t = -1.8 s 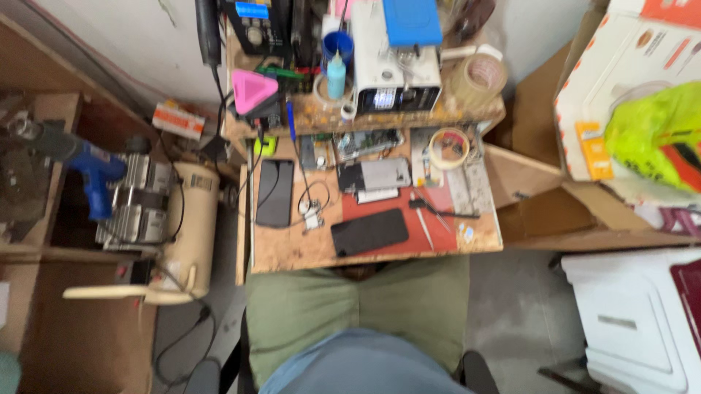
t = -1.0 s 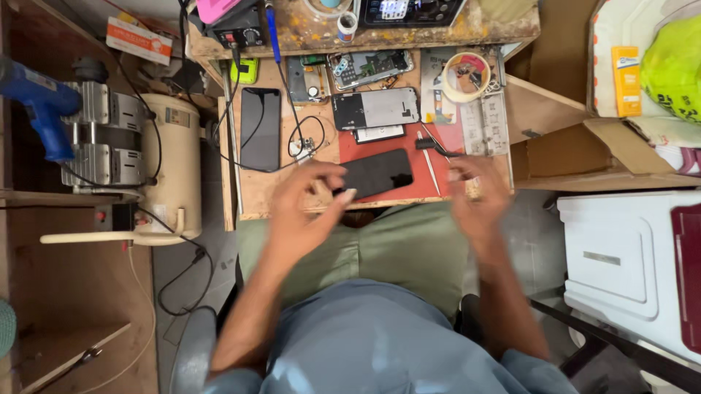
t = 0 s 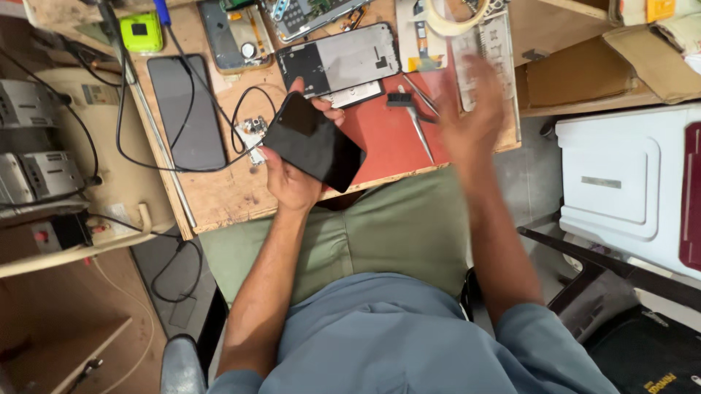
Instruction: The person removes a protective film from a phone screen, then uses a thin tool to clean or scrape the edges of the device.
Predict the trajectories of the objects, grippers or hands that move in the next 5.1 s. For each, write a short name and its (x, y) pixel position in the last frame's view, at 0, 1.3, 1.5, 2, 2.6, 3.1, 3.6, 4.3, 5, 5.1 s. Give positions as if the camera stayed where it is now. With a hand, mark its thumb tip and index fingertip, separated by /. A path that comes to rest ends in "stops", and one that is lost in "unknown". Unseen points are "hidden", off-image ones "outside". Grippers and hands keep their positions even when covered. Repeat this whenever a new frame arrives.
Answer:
black smartphone: (313, 141) (310, 125) (307, 122) (306, 119) (318, 133) (356, 252) (366, 305) (362, 316) (370, 316) (371, 316)
clear plastic screen film: (436, 71) (368, 138) (360, 134) (363, 129) (365, 131) (471, 166) (443, 298) (445, 344) (457, 358) (460, 359)
left hand: (258, 150)/(298, 85) (266, 128)/(329, 91) (268, 128)/(330, 90) (265, 125)/(332, 91) (278, 133)/(336, 112) (335, 191)/(403, 202) (341, 244)/(400, 244) (344, 254)/(403, 244) (355, 260)/(411, 242) (357, 260)/(413, 243)
right hand: (426, 97)/(457, 59) (340, 112)/(346, 103) (334, 114)/(335, 100) (330, 109)/(336, 97) (337, 110)/(337, 97) (419, 183)/(425, 170) (405, 249)/(416, 243) (405, 255)/(415, 250) stops

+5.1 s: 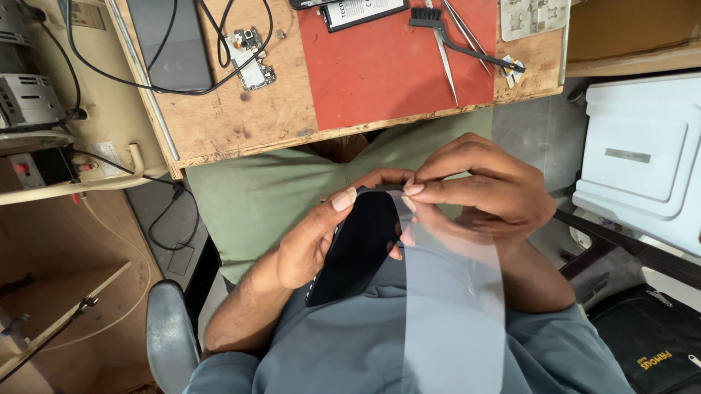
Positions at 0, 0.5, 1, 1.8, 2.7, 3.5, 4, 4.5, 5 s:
black smartphone: (356, 246) (365, 250) (372, 254) (378, 231) (382, 229) (385, 227) stops
clear plastic screen film: (453, 295) (454, 298) (475, 302) (503, 287) (454, 277) (465, 275) (470, 266) (467, 274) (467, 278)
left hand: (346, 189)/(413, 183) (359, 194)/(420, 179) (369, 197)/(426, 184) (325, 171)/(418, 164) (336, 187)/(417, 171) (354, 207)/(423, 177) (351, 197)/(423, 174) (350, 202)/(421, 179) (358, 208)/(425, 178)
right hand: (400, 194)/(414, 184) (400, 202)/(406, 180) (396, 203)/(408, 187) (448, 182)/(462, 164) (434, 196)/(433, 192) (425, 205)/(427, 198) (441, 220)/(434, 197) (431, 203)/(432, 202) (419, 209)/(429, 207)

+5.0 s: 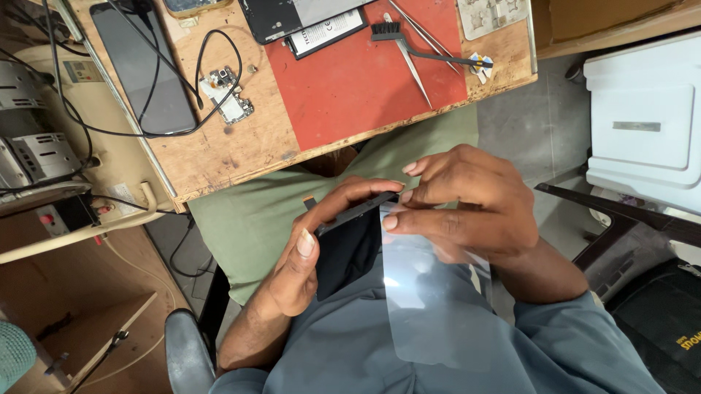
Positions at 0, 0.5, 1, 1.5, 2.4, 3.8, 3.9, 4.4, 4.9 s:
black smartphone: (350, 246) (354, 247) (353, 244) (354, 244) (278, 104) stops
clear plastic screen film: (436, 288) (450, 290) (449, 290) (448, 292) (416, 69) (376, 146) (379, 144) (364, 155) (358, 154)
left hand: (306, 237)/(392, 190) (309, 236)/(392, 192) (306, 232)/(388, 190) (310, 233)/(391, 192) (202, 114)/(238, 43) (224, 120)/(250, 61) stops
right hand: (386, 223)/(391, 221) (395, 209)/(396, 214) (398, 204)/(399, 214) (395, 207)/(395, 214) (371, 100)/(371, 91) (346, 105)/(351, 99) (347, 104)/(351, 98) (347, 104)/(350, 101) (342, 102)/(346, 99)

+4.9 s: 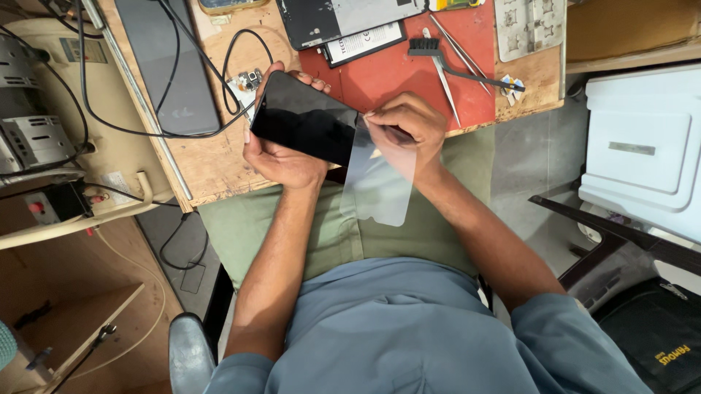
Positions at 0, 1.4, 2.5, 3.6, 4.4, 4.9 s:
black smartphone: (307, 119) (311, 121) (315, 125) (316, 126) (320, 126) (322, 127)
clear plastic screen film: (380, 170) (353, 155) (320, 140) (331, 106) (384, 135) (408, 145)
right hand: (367, 116)/(373, 114) (342, 102)/(347, 100) (320, 90)/(321, 78) (329, 98)/(335, 88) (367, 118)/(372, 110) (390, 128)/(392, 119)

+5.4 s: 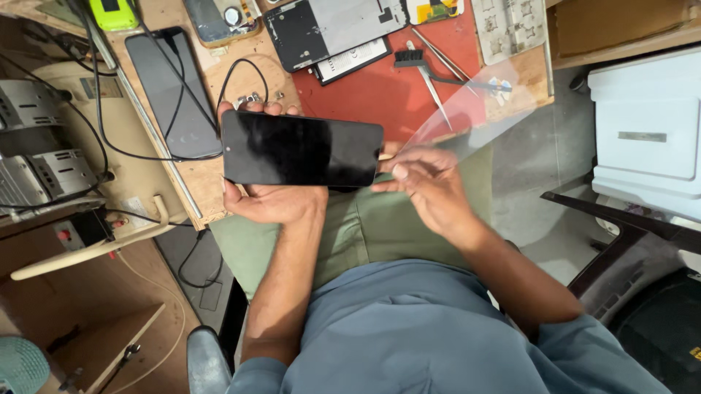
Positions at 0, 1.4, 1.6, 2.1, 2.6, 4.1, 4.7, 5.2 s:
black smartphone: (302, 150) (297, 108) (295, 108) (295, 109) (295, 109) (301, 106) stops
clear plastic screen film: (466, 118) (410, 105) (407, 118) (391, 132) (382, 137) (378, 125) (374, 123) (372, 123)
left hand: (225, 181)/(230, 106) (228, 119)/(286, 63) (228, 122)/(286, 66) (229, 123)/(278, 67) (232, 124)/(285, 67) (249, 127)/(291, 73) (250, 127)/(290, 75) (249, 130)/(288, 66)
right hand: (397, 167)/(391, 159) (361, 108)/(362, 103) (360, 111)/(364, 105) (361, 110)/(365, 103) (356, 106)/(362, 99) (346, 98)/(351, 87) stops

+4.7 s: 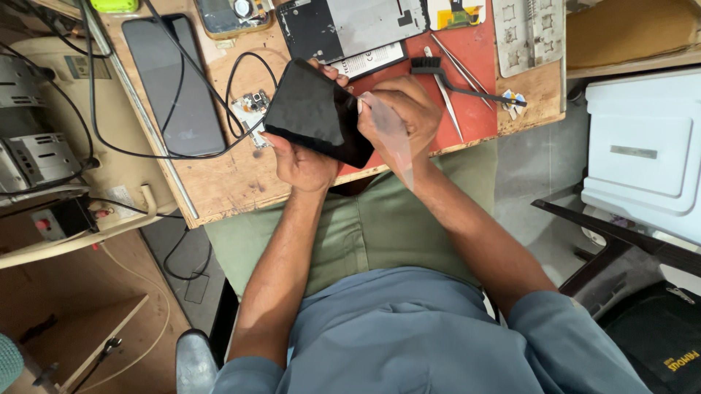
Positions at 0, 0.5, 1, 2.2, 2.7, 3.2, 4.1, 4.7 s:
black smartphone: (320, 114) (320, 114) (323, 114) (325, 116) (324, 117) (325, 118) (328, 121) (332, 124)
clear plastic screen film: (391, 135) (388, 134) (397, 127) (404, 136) (397, 132) (396, 129) (411, 93) (405, 130)
right hand: (360, 103)/(369, 95) (362, 103)/(368, 94) (366, 106)/(367, 97) (372, 108)/(377, 106) (366, 104)/(369, 98) (360, 105)/(365, 96) (368, 107)/(368, 102) (367, 111)/(377, 113)

